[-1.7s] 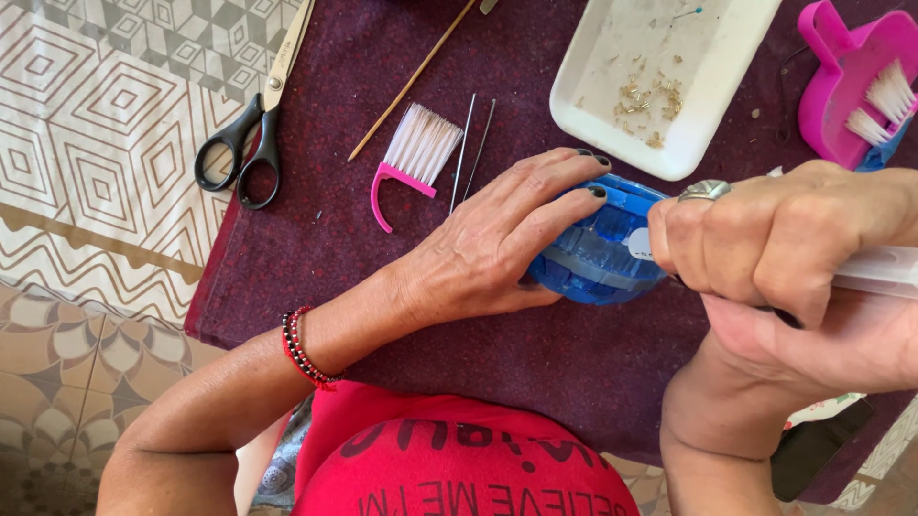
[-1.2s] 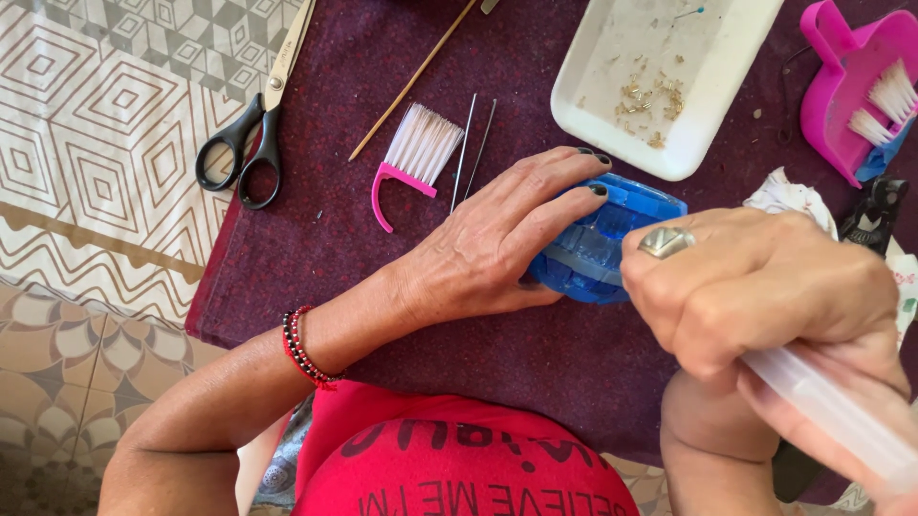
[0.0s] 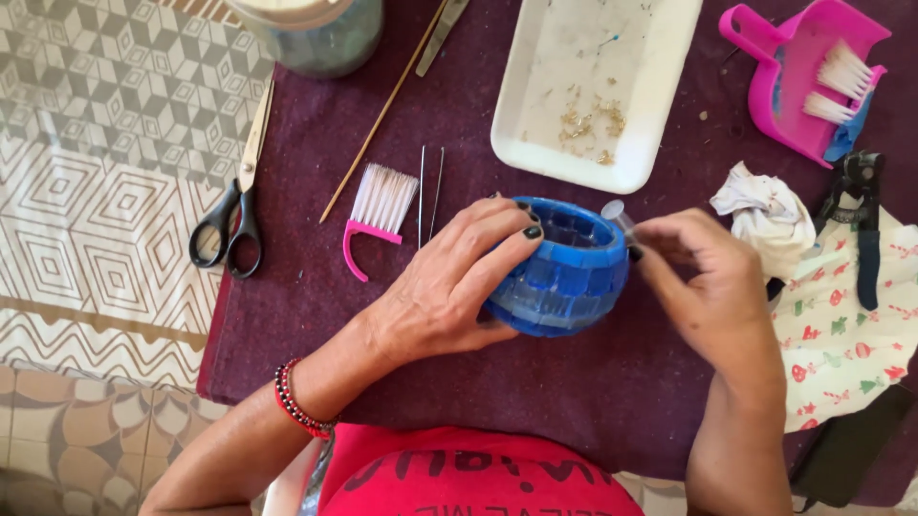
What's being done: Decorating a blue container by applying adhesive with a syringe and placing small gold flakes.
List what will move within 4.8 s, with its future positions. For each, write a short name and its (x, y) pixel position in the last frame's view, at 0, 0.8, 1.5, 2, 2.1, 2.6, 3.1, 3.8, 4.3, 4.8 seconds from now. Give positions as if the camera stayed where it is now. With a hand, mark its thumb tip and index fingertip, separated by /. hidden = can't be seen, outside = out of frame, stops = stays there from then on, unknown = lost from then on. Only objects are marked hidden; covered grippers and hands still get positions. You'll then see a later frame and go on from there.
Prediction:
blue mosaic container: (556, 267) (559, 261) (565, 251) stops
clear plastic syringe: (625, 236) (641, 289) stops
right hand: (638, 246)/(633, 231) (685, 60)/(679, 68) (669, 92)/(645, 96) (653, 106)/(647, 105) (670, 104)/(639, 107) (657, 122)/(629, 88) (664, 110)/(635, 73) (637, 129)/(628, 88) (657, 109)/(645, 73) (635, 122)/(635, 89)

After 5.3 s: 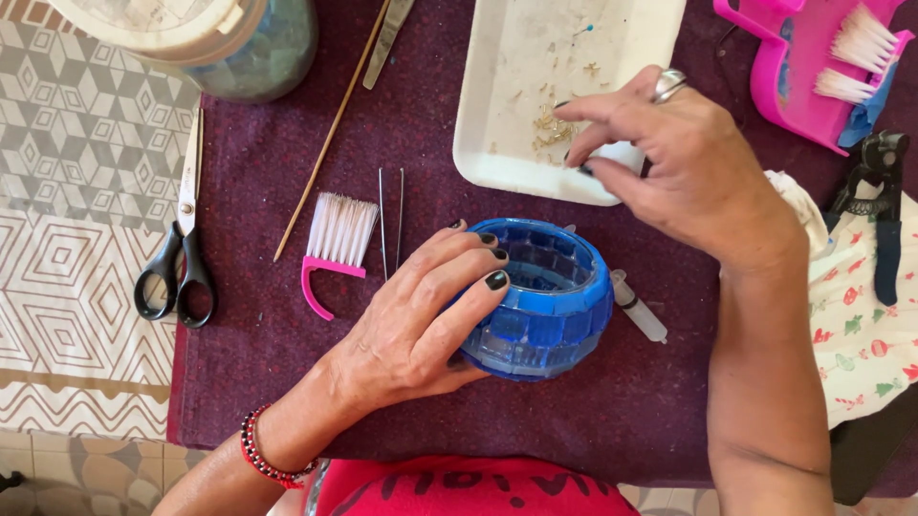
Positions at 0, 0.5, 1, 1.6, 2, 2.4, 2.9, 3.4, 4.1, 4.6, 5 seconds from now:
blue mosaic container: (536, 298) (534, 299) (527, 303) (531, 306) (528, 305) stops
small gold flake: hidden hidden hidden (646, 153) (614, 210) (579, 270) (534, 350) (526, 342) (542, 330) hidden hidden
right hand: (594, 153)/(562, 110) (574, 148)/(544, 125) (598, 148)/(618, 101) (652, 146)/(685, 111) (637, 161)/(682, 95) (648, 257)/(730, 239) (549, 344)/(590, 357) (542, 355)/(559, 355) (545, 365)/(562, 376) (548, 375)/(549, 344) (540, 373)/(541, 344)

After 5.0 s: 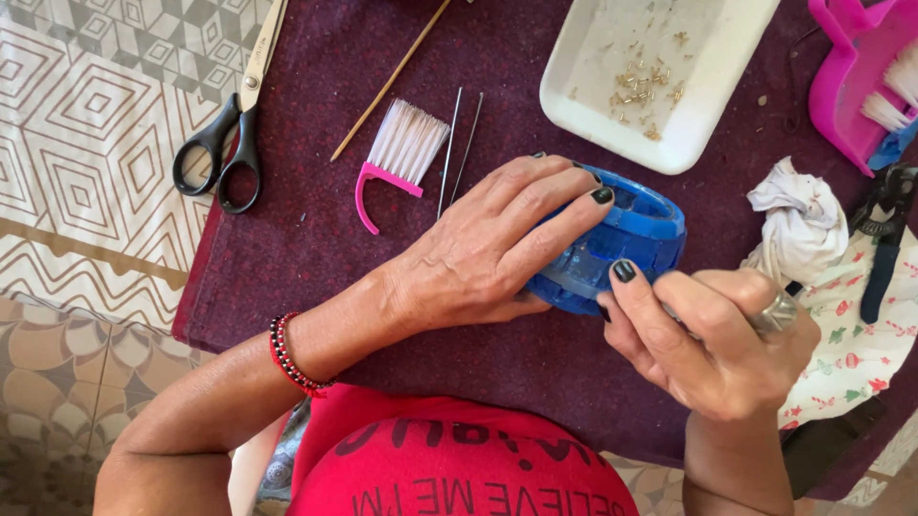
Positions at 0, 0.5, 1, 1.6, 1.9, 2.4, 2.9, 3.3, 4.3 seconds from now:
clear plastic syringe: hidden hidden hidden (662, 272) (688, 269) (877, 311) (859, 286) (850, 296) (845, 318)
left hand: (583, 283)/(599, 205) (587, 285)/(600, 205) (588, 290)/(601, 205) (566, 278)/(598, 203) (568, 287)/(578, 179) (553, 295)/(584, 177) (558, 292)/(589, 179) stops
right hand: (614, 301)/(618, 274) (616, 295)/(627, 278) (608, 299)/(623, 269) (646, 282)/(665, 252) (697, 318)/(688, 265) outside (746, 359)/outside (803, 349)/(892, 346) (735, 395)/(859, 379)

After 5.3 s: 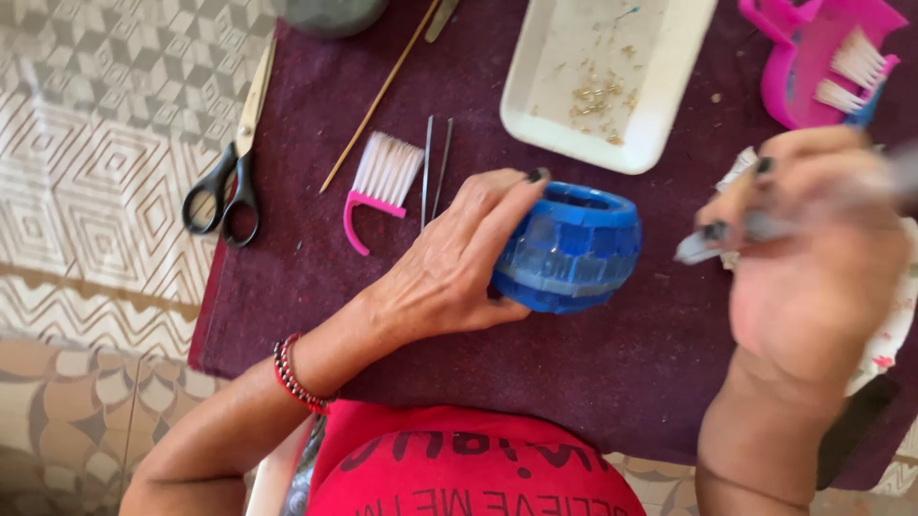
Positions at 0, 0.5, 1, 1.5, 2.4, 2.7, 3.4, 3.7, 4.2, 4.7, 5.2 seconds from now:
blue mosaic container: (568, 247) (578, 240) stops
clear plastic syringe: (796, 215) (661, 214) (653, 198) stops
left hand: (538, 293)/(540, 187) (547, 300)/(555, 223) (545, 299)/(552, 217) (548, 296)/(546, 222) stops
right hand: (824, 202)/(783, 209) (652, 211)/(677, 170) (705, 96)/(705, 56) (690, 73)/(655, 10) (668, 73)/outside (665, 79)/(652, 16) (681, 80)/(646, 25) (667, 69)/(663, 26) (657, 96)/(642, 42) (645, 94)/(635, 52) (629, 95)/(620, 69)

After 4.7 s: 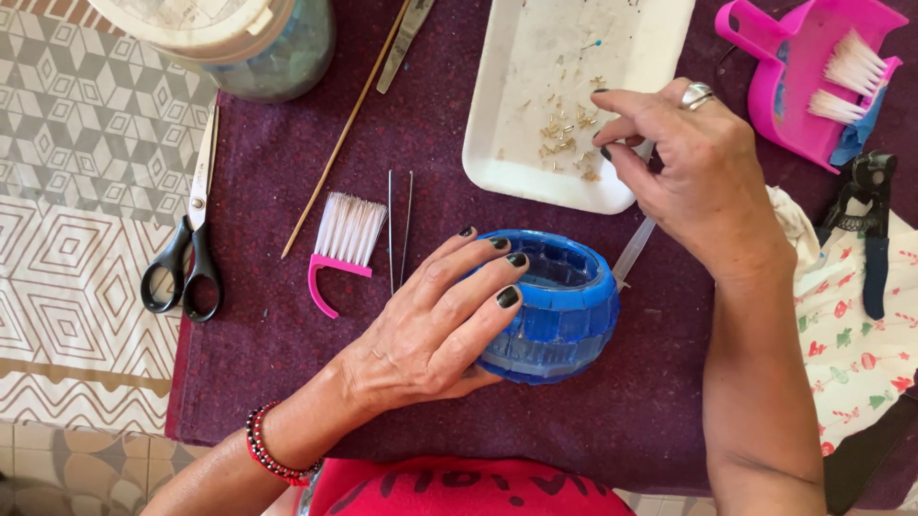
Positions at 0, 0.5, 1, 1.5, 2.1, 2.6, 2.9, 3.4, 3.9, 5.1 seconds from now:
blue mosaic container: (545, 305) (545, 309) (540, 313) (538, 319) stops
small gold flake: hidden hidden hidden (669, 300) (558, 353) (546, 351) (562, 334) hidden hidden hidden
left hand: (515, 375)/(510, 305) (515, 375)/(510, 306) (518, 367)/(506, 296) (520, 363)/(507, 299) (518, 359)/(508, 293) (520, 356)/(510, 291) (519, 357)/(508, 293) (518, 355)/(510, 292) (519, 363)/(509, 294) (507, 363)/(493, 267)
right hand: (617, 137)/(601, 98) (600, 140)/(586, 117) (628, 218)/(661, 204) (666, 314)/(700, 274) (573, 347)/(610, 369) (559, 348)/(590, 379) (573, 343)/(611, 370) (553, 433)/(595, 413) (608, 449)/(641, 415) (525, 360)/(625, 281)

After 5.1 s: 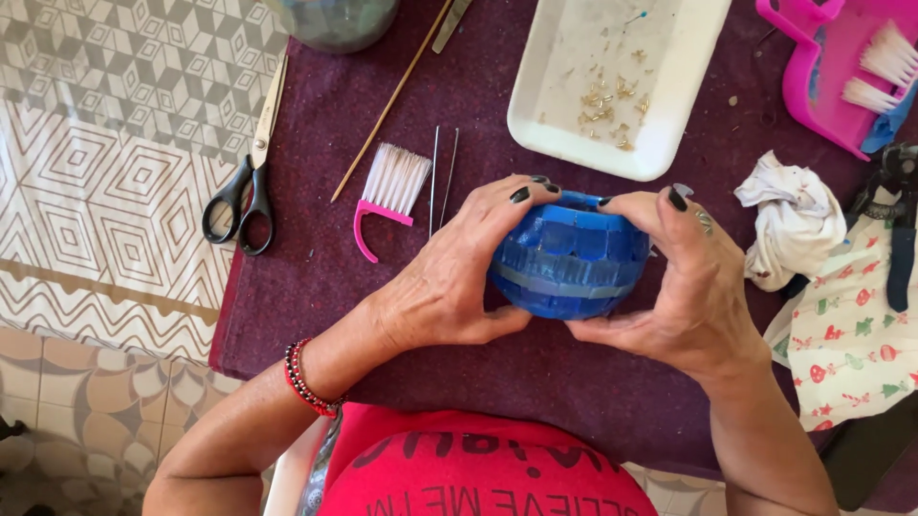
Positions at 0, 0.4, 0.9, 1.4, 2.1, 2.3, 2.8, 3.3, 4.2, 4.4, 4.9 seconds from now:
clear plastic syringe: (677, 193) (677, 193) (780, 236) (606, 298) (488, 300) (489, 300) (453, 309) hidden (592, 301) (738, 238) (663, 227)
left hand: (537, 303)/(536, 199) (535, 302)/(536, 202) (534, 304)/(537, 214) (533, 306)/(536, 237) (538, 304)/(537, 240) (538, 304)/(536, 242) (539, 303)/(536, 241) (540, 304)/(537, 244) (539, 306)/(536, 245) (539, 308)/(536, 245) (540, 307)/(541, 238)
right hand: (554, 302)/(663, 203) (671, 233)/(687, 227) (742, 257)/(765, 205) (769, 321)/(824, 315) (625, 324)/(724, 299) (622, 330)/(717, 300) (608, 334)/(704, 305) (701, 336)/(703, 334) (686, 342)/(807, 310) (857, 220)/(812, 196) (658, 227)/(668, 191)

